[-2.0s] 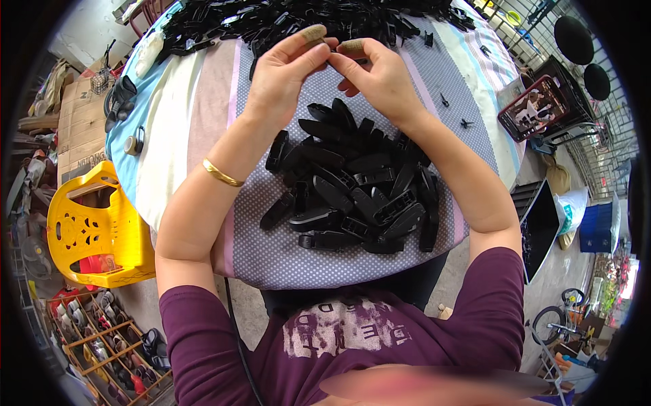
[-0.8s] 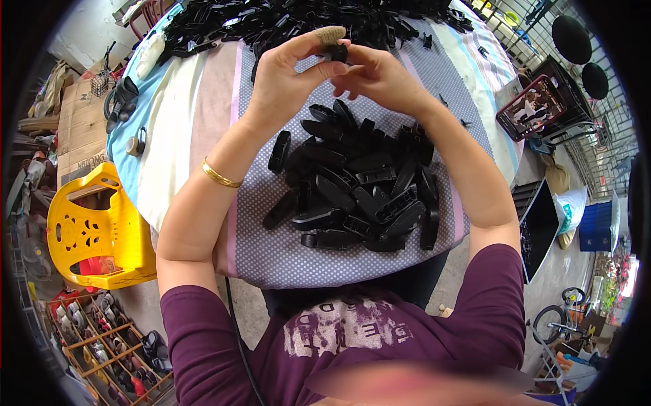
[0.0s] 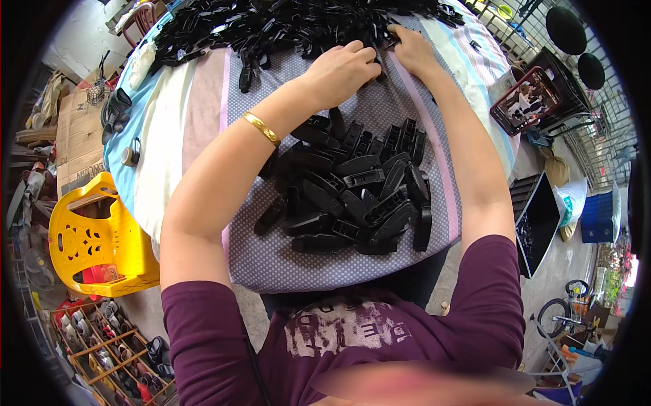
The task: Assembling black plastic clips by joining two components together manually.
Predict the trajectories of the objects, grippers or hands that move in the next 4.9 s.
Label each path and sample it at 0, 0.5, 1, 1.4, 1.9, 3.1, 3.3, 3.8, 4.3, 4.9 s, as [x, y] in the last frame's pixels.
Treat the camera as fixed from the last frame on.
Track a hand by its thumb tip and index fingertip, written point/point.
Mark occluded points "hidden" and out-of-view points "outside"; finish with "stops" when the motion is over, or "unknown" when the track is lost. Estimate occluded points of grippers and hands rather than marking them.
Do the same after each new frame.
black plastic clip: hidden hidden hidden hidden hidden hidden hidden [370, 74] [362, 75] [326, 61]
left hand: [356, 83]/[369, 76] [313, 67]/[312, 47] [306, 65]/[306, 45] [301, 62]/[308, 45] [298, 61]/[305, 46] [315, 77]/[311, 53] [332, 66]/[316, 42] [376, 38]/outside [354, 82]/[356, 67] [313, 60]/[314, 40]
right hand: [398, 44]/[388, 26] [363, 33]/[352, 23] [331, 63]/[320, 54] [312, 90]/[312, 76] [318, 97]/[314, 81] [394, 34]/[389, 17] [414, 27]/[417, 17] [368, 24]/[358, 35] [382, 26]/[376, 20] [338, 54]/[332, 43]

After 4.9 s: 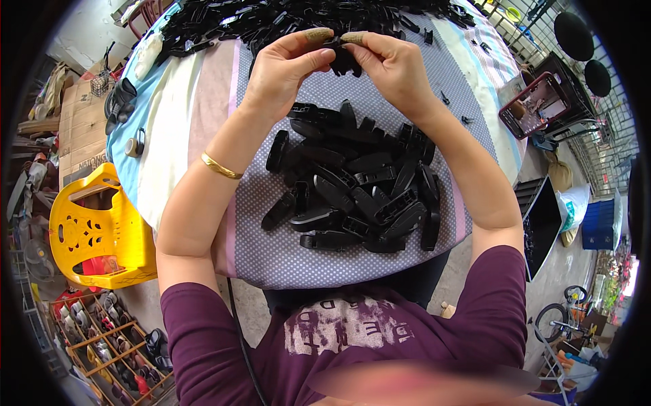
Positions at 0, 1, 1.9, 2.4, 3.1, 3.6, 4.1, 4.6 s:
black plastic clip: [341, 55] [326, 58] hidden hidden hidden hidden hidden hidden
black plastic clip: hidden hidden [354, 56] [345, 53] [341, 48] hidden hidden hidden
left hand: [326, 54]/[328, 34] [319, 51]/[325, 31] [349, 67]/[343, 50] [338, 51]/[337, 37] [333, 41]/[339, 29] [371, 60]/[382, 48] [343, 38]/[339, 31] [340, 49]/[338, 30]
right hand: [352, 49]/[346, 37] [333, 78]/[333, 68] [383, 36]/[379, 29] [353, 51]/[349, 45] [340, 75]/[334, 59] [406, 48]/[393, 31] [375, 41]/[370, 26] [350, 53]/[347, 29]

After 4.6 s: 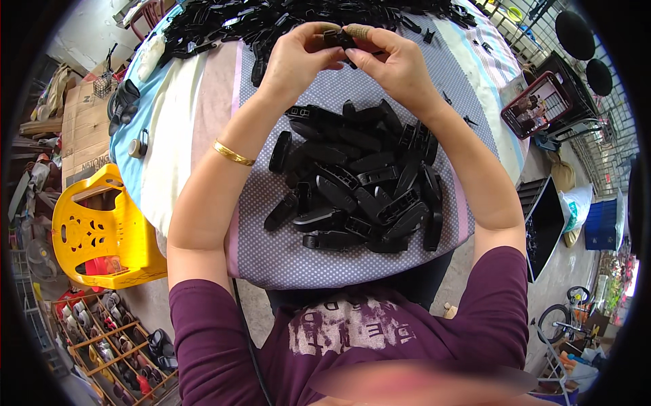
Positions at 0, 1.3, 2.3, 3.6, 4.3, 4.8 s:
black plastic clip: hidden hidden hidden [338, 63] [349, 68] [357, 69]
left hand: [342, 50]/[339, 31] [339, 32]/[345, 20] [365, 89]/[366, 78] [330, 68]/[337, 60] [333, 72]/[339, 58] [340, 60]/[349, 52]
right hand: [352, 54]/[348, 31] [347, 55]/[349, 35] [348, 16]/[364, 5] [393, 60]/[391, 41] [349, 78]/[354, 50] [349, 76]/[364, 51]

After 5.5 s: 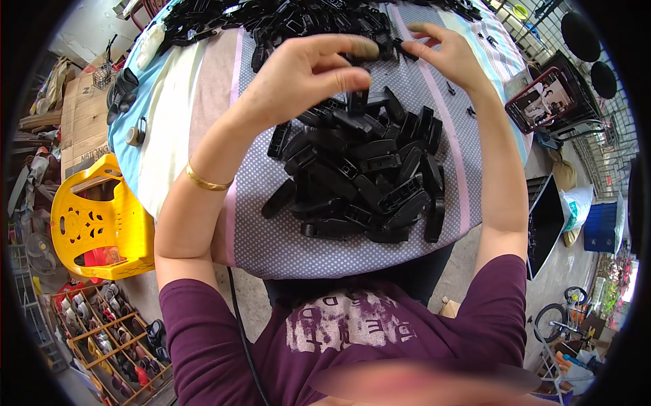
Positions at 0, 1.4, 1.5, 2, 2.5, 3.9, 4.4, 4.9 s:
left hand: [363, 81]/[366, 67] [336, 57]/[333, 42] [333, 52]/[337, 35] [336, 53]/[332, 33] [336, 49]/[343, 29] unknown
right hand: [402, 53]/[400, 30] [352, 64]/[347, 43] [353, 64]/[352, 39] [351, 67]/[353, 40] [351, 72]/[353, 57] [383, 52]/[384, 40] [379, 52]/[379, 43] [404, 49]/[400, 38]

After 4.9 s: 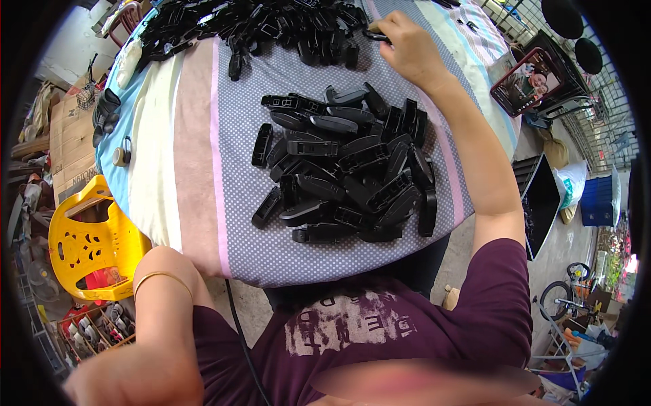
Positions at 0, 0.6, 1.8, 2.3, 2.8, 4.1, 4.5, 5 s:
black plastic clip: [375, 36] [376, 48] [317, 48] [317, 48] [320, 53] hidden hidden hidden
black plastic clip: hidden hidden hidden hidden hidden hidden [244, 43] [284, 44]
right hand: [379, 41]/[375, 30] [373, 50]/[375, 41] [328, 61]/[326, 39] [332, 62]/[329, 40] [324, 66]/[330, 50] [298, 55]/[301, 11] [293, 56]/[298, 38] [308, 50]/[300, 31]

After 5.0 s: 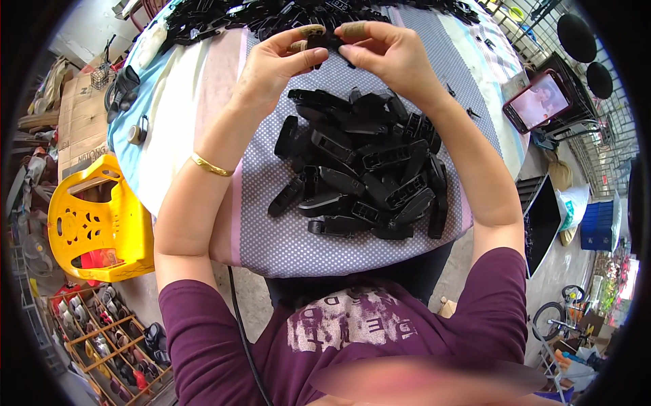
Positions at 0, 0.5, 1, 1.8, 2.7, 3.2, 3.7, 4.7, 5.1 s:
black plastic clip: [323, 43] [325, 45] [327, 52] [340, 48] hidden hidden hidden hidden hidden
black plastic clip: hidden hidden hidden hidden hidden [380, 55] [345, 36] [347, 35] [339, 40]
left hand: [322, 54]/[321, 33] [323, 46]/[323, 32] [320, 40]/[329, 30] [345, 66]/[344, 34] [343, 67]/[351, 52] [362, 58]/[373, 52] [328, 27]/[335, 22] [333, 26]/[338, 14] [335, 34]/[344, 20]
right hand: [346, 52]/[339, 33] [336, 57]/[335, 39] [330, 71]/[333, 58] [332, 66]/[322, 43] [375, 33]/[379, 29] [393, 34]/[396, 20] [361, 30]/[355, 20] [350, 42]/[351, 29] [336, 62]/[335, 53]

